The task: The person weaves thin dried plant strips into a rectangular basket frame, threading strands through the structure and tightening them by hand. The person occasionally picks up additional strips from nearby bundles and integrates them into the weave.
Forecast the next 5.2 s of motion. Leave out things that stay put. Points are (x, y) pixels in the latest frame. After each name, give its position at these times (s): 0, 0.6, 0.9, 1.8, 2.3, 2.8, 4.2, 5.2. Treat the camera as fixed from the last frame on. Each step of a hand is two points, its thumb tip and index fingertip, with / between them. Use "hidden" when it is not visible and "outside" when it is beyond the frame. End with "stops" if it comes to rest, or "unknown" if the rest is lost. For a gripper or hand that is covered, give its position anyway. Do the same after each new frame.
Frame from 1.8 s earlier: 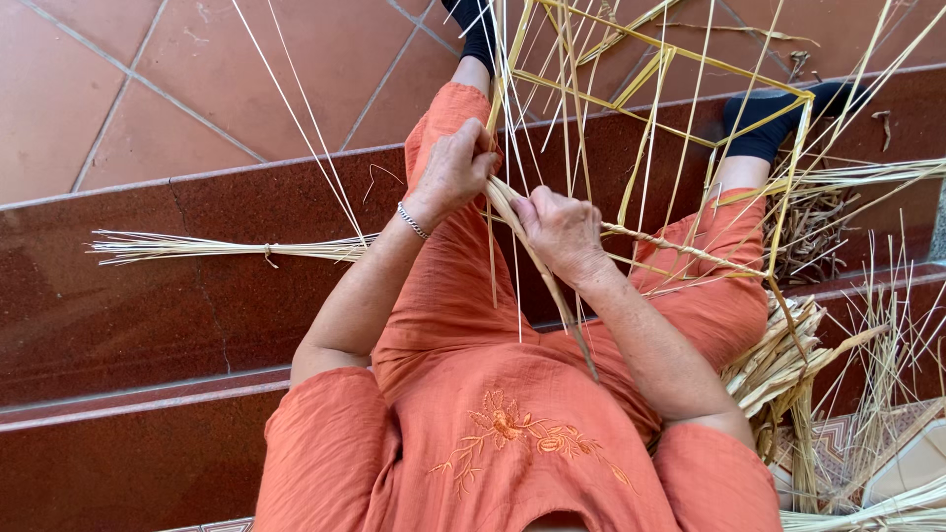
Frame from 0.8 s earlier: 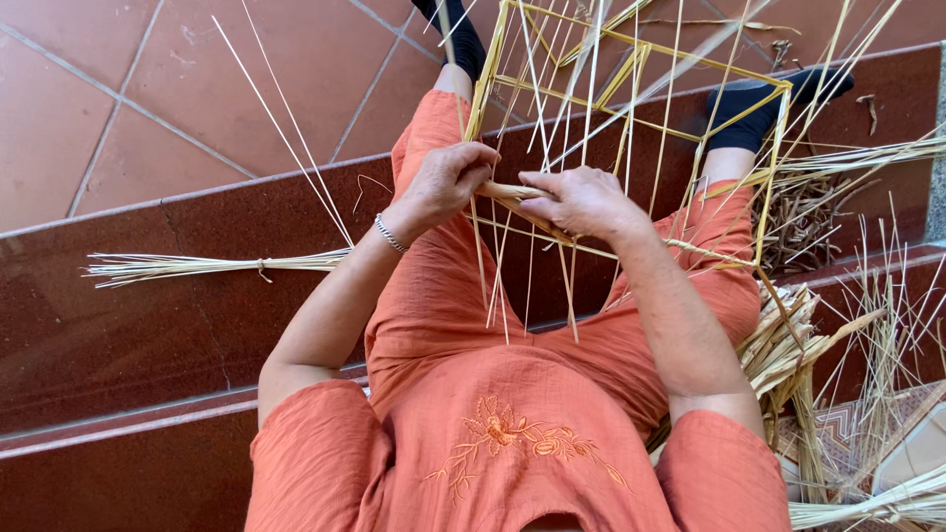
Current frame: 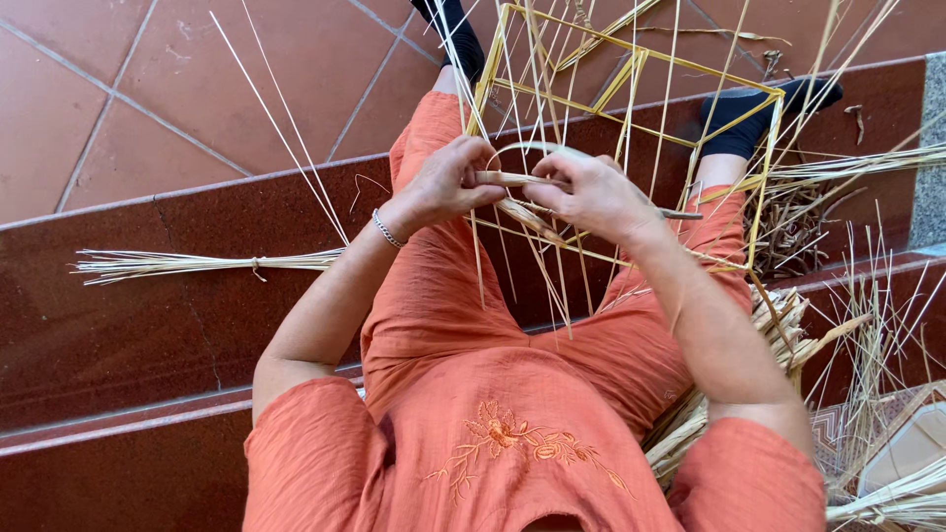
yellow rectangular basket frame with spokes: (621, 133) (624, 127) (625, 125) (621, 137) (625, 123) (622, 126) (617, 132) (623, 92)
short tan weaving strip: (576, 192) (565, 230) (573, 157) (558, 102) (557, 108) (559, 221) (533, 241) (527, 228)
left hand: (495, 194)/(487, 171) (498, 166)/(490, 158) (480, 172)/(491, 165) (480, 160)/(482, 158) (496, 171)/(502, 154) (486, 158)/(479, 151) (506, 189)/(513, 180) (445, 110)/(439, 109)
right hand: (530, 188)/(544, 176) (520, 199)/(538, 208) (540, 167)/(552, 157) (491, 178)/(499, 181) (507, 153)/(505, 134) (506, 197)/(517, 199) (516, 179)/(517, 170) (717, 199)/(730, 201)

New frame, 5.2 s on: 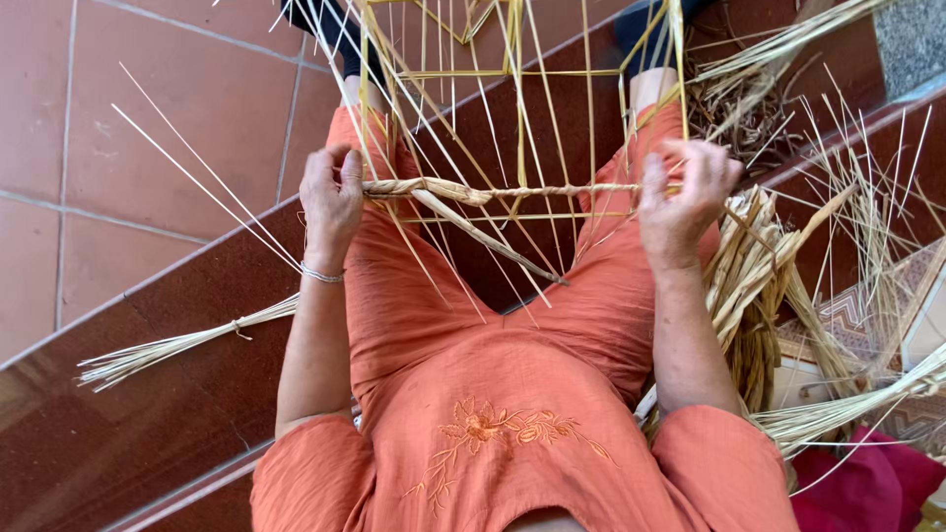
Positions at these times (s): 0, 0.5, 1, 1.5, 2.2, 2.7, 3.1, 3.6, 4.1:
yellow rectangular basket frame with spokes: (517, 81) (522, 79) (510, 63) (271, 66) (220, 59) (409, 55) (451, 66) (472, 58) (480, 61)
short tan weaving strip: (480, 236) (482, 234) (469, 243) (321, 272) (272, 271) (414, 235) (446, 200) (460, 177) (468, 173)
left hand: (361, 155)/(359, 153) (366, 160)/(371, 157) (314, 165)/(338, 163) (72, 267)/(106, 263) outside/(27, 273) (222, 199)/(244, 192) (311, 169)/(326, 165) (336, 145)/(349, 140) (346, 142)/(341, 129)
right hand: (650, 155)/(661, 154) (642, 143)/(654, 129) (670, 162)/(693, 132) (619, 73)/(625, 65) (416, 127)/(422, 127) (621, 148)/(609, 140) (659, 143)/(632, 143) (584, 159)/(566, 160) (585, 175)/(598, 161)

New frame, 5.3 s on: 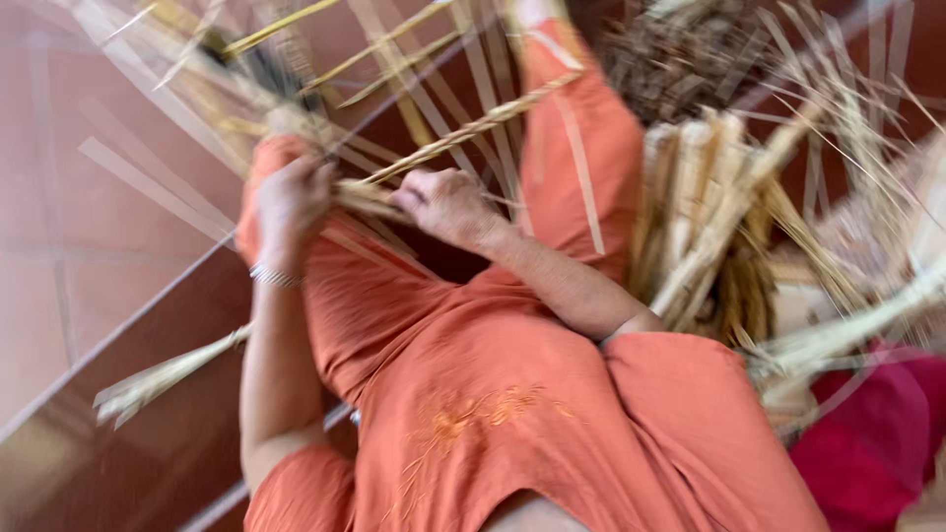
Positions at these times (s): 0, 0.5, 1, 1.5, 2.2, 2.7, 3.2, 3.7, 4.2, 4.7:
yellow rectangular basket frame with spokes: (399, 74) (335, 53) (380, 80) (399, 64) (352, 86) (339, 37) (359, 41) (396, 66) (417, 77) (419, 84)
short tan weaving strip: (392, 207) (389, 219) (410, 221) (406, 220) (399, 219) (379, 215) (408, 212) (422, 226) hidden hidden
long dried plant strip: hidden (662, 258) (453, 142) (467, 207) (594, 209) (588, 235) stops
long dried plant strip: hidden hidden hidden hidden hidden (705, 162) (709, 94) (537, 192) (525, 196) (522, 185)
left hand: (324, 164)/(321, 179) (297, 185)/(289, 183) (320, 186)/(313, 180) (343, 207)/(339, 203) (304, 190)/(298, 188) (288, 183)/(278, 180) (315, 170)/(307, 167) (339, 195)/(335, 192) (357, 195)/(353, 194) (358, 179)/(348, 174)
right hand: (394, 195)/(407, 195) (666, 147)/(682, 150) (476, 136)/(463, 131) (360, 190)/(370, 180) (561, 165)/(556, 156) (703, 119)/(714, 120) (713, 29)/(723, 25) (376, 179)/(386, 173) (365, 190)/(382, 172) (373, 181)/(368, 175)

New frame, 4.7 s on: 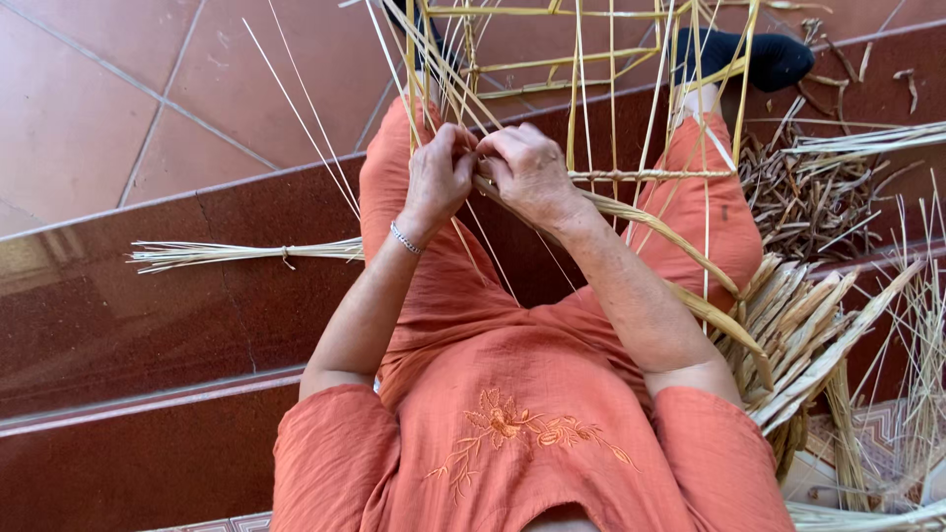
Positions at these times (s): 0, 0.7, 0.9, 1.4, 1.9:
short tan weaving strip: hidden (526, 224) (513, 211) (517, 147) (510, 162)
long dried plant strip: (628, 214) (632, 219) (635, 217) (595, 226) (570, 214)
left hand: (473, 151)/(467, 143) (485, 164)/(491, 151) (479, 158)/(497, 147) (495, 192)/(475, 173) (489, 176)/(483, 172)
right hand: (491, 157)/(489, 150) (509, 150)/(515, 137) (519, 228)/(535, 218) (541, 128)/(551, 124) (507, 161)/(545, 150)

